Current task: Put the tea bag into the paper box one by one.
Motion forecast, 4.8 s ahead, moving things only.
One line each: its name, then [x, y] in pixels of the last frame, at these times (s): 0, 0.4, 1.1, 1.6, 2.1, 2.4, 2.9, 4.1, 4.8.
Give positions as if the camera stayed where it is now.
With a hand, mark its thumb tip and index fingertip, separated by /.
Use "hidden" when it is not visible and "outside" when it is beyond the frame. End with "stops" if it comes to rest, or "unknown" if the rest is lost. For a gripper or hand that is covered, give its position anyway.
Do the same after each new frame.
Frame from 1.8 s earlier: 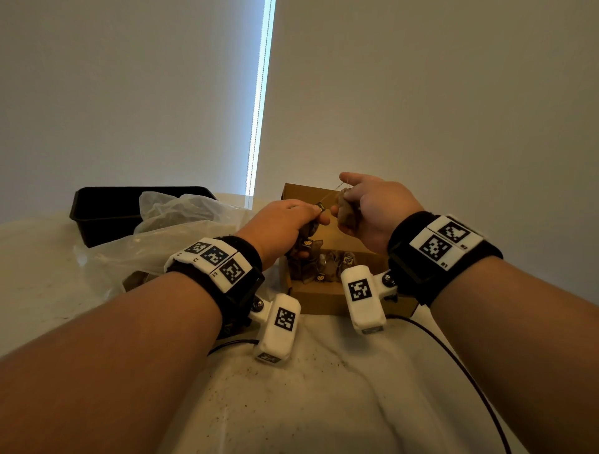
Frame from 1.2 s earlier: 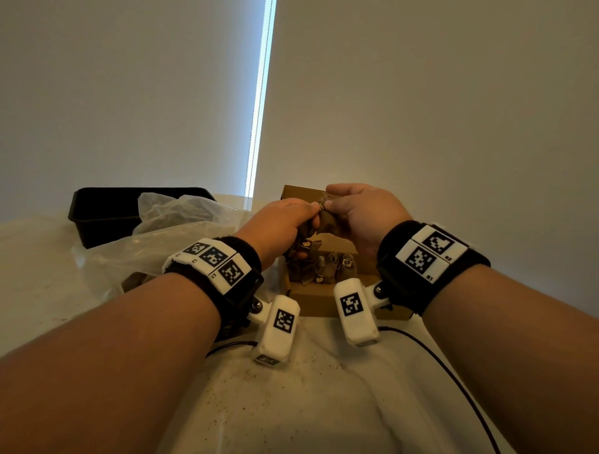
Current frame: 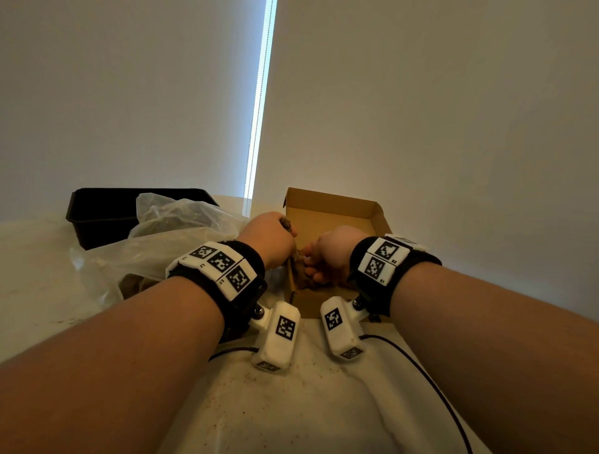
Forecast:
bunch of brown tea bags: [285, 224] [281, 212] [293, 215] [292, 224] [287, 221] [286, 219] [284, 215] [284, 225] [309, 233]
brown tea bag: hidden hidden [310, 215] [331, 228] [326, 232] [321, 243] [332, 238] [363, 216] [375, 206]
left hand: [285, 243]/[294, 234] [290, 233]/[295, 221] [299, 190]/[304, 194] [294, 199]/[297, 198] [287, 201]/[288, 193] [289, 200]/[292, 195] [278, 193]/[282, 187] [288, 205]/[291, 214] [332, 220]/[333, 230]
right hand: [305, 259]/[303, 259] [311, 246]/[310, 258] [317, 223]/[314, 214] [340, 230]/[335, 226] [340, 230]/[337, 220] [327, 243]/[316, 232] [337, 246]/[332, 237] [368, 207]/[350, 198] [382, 197]/[367, 189]

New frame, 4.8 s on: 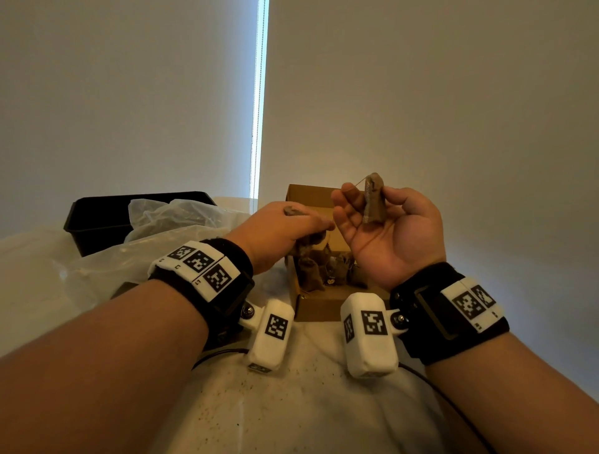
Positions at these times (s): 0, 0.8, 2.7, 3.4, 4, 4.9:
bunch of brown tea bags: [305, 231] [309, 227] [288, 214] [308, 233] [323, 262] [295, 236]
brown tea bag: [373, 198] [381, 197] [327, 276] stops
brown tea bag: hidden hidden hidden hidden [326, 236] [381, 202]
left hand: [328, 216]/[331, 227] [342, 237]/[342, 242] [311, 225]/[295, 241] [291, 179]/[330, 220] [315, 188]/[352, 230] [301, 206]/[309, 220]
right hand: [381, 188]/[363, 181] [385, 189]/[369, 183] [316, 219]/[324, 224] [334, 212]/[333, 202] [322, 230]/[323, 231] [387, 192]/[362, 180]

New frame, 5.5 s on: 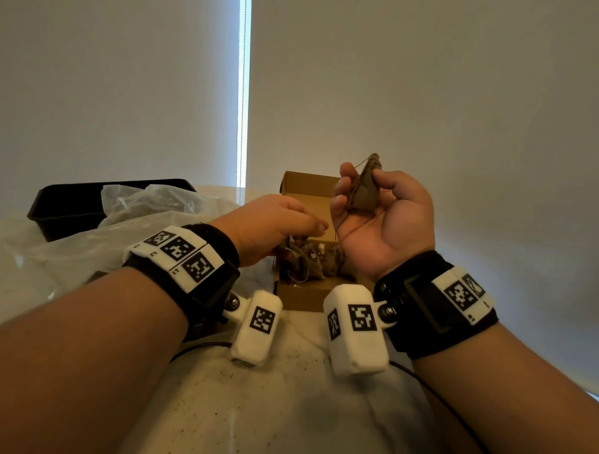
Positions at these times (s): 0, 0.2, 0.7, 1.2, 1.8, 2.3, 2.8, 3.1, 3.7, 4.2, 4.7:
bunch of brown tea bags: [294, 248] [292, 262] [295, 229] [298, 221] [297, 225] hidden hidden hidden [301, 223] [303, 236] [298, 245]
brown tea bag: [365, 185] [364, 186] [382, 196] [331, 213] [330, 218] [333, 240] [331, 264] stops
brown tea bag: hidden hidden hidden hidden hidden hidden hidden hidden [312, 211] [328, 220] [338, 219]
left hand: [328, 224]/[329, 226] [336, 240]/[339, 243] [314, 203]/[321, 218] [311, 193]/[322, 199] [315, 184]/[314, 206] [287, 243]/[284, 250] [287, 249]/[277, 257] [292, 241]/[278, 250] [288, 166]/[315, 199] [310, 183]/[326, 209] [309, 192]/[310, 203]
right hand: [371, 170]/[349, 161] [368, 169]/[346, 161] [385, 179]/[375, 174] [326, 195]/[329, 201] [328, 203]/[328, 208] [335, 223]/[337, 228] [333, 254]/[339, 250] [318, 213]/[323, 222] [347, 203]/[341, 201] [328, 217]/[325, 212] [341, 218]/[340, 203]

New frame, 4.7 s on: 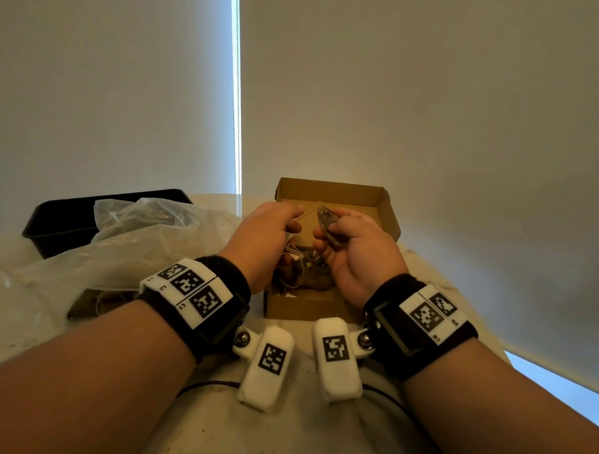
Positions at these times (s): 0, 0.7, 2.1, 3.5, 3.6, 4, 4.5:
brown tea bag: [328, 226] [316, 247] [322, 241] hidden hidden hidden [333, 276]
left hand: [298, 200]/[301, 210] [285, 199]/[293, 196] [314, 216]/[310, 215] [279, 257]/[280, 252] [280, 256]/[280, 250] [281, 255]/[279, 249] [280, 233]/[279, 246]
right hand: [332, 225]/[330, 209] [312, 240]/[287, 219] [326, 219]/[321, 218] unknown

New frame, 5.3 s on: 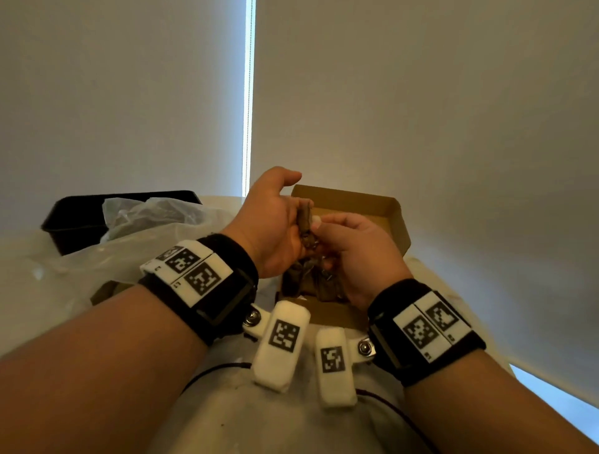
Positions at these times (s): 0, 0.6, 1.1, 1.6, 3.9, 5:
bunch of brown tea bags: [305, 225] [297, 234] hidden hidden hidden hidden
cream-white tea bag: [315, 225] [320, 226] [336, 212] [345, 200] hidden hidden
left hand: [301, 179]/[320, 207] [304, 217]/[309, 217] [341, 252]/[331, 254] [345, 273]/[346, 269] [296, 219]/[295, 234] [301, 228]/[312, 227]
right hand: [316, 222]/[312, 226] [330, 215]/[324, 217] [347, 211]/[345, 207] [353, 205]/[352, 195] [365, 228]/[370, 224] [329, 224]/[329, 213]

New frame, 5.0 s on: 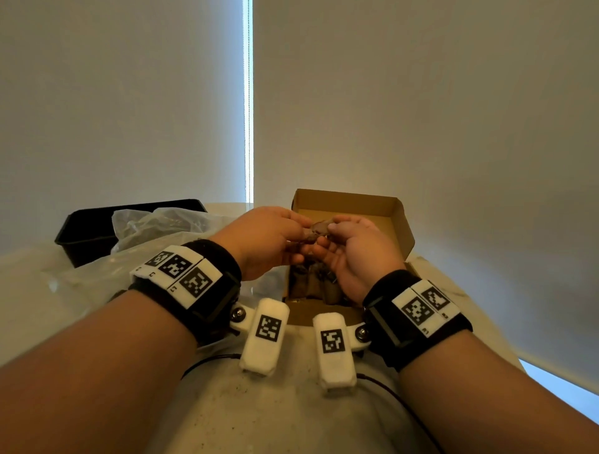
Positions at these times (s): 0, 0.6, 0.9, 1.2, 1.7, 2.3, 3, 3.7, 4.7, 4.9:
brown tea bag: [321, 229] [323, 236] [326, 234] [317, 245] [323, 229] [327, 238] [311, 245] [302, 283] stops
left hand: [304, 232]/[315, 230] [303, 228]/[307, 219] [304, 231]/[313, 224] [305, 235]/[311, 230] [286, 212]/[286, 208] [306, 228]/[312, 222] [309, 219]/[300, 211] [297, 273]/[294, 279] [301, 266]/[295, 267] [293, 232]/[289, 235]
right hand: [332, 227]/[331, 216] [317, 220]/[314, 231] [321, 219]/[319, 225] [310, 236]/[303, 228] [319, 221]/[303, 195] [321, 230]/[318, 212] [314, 233]/[311, 224] [304, 280]/[307, 272] [311, 265]/[309, 262] [305, 232]/[300, 248]

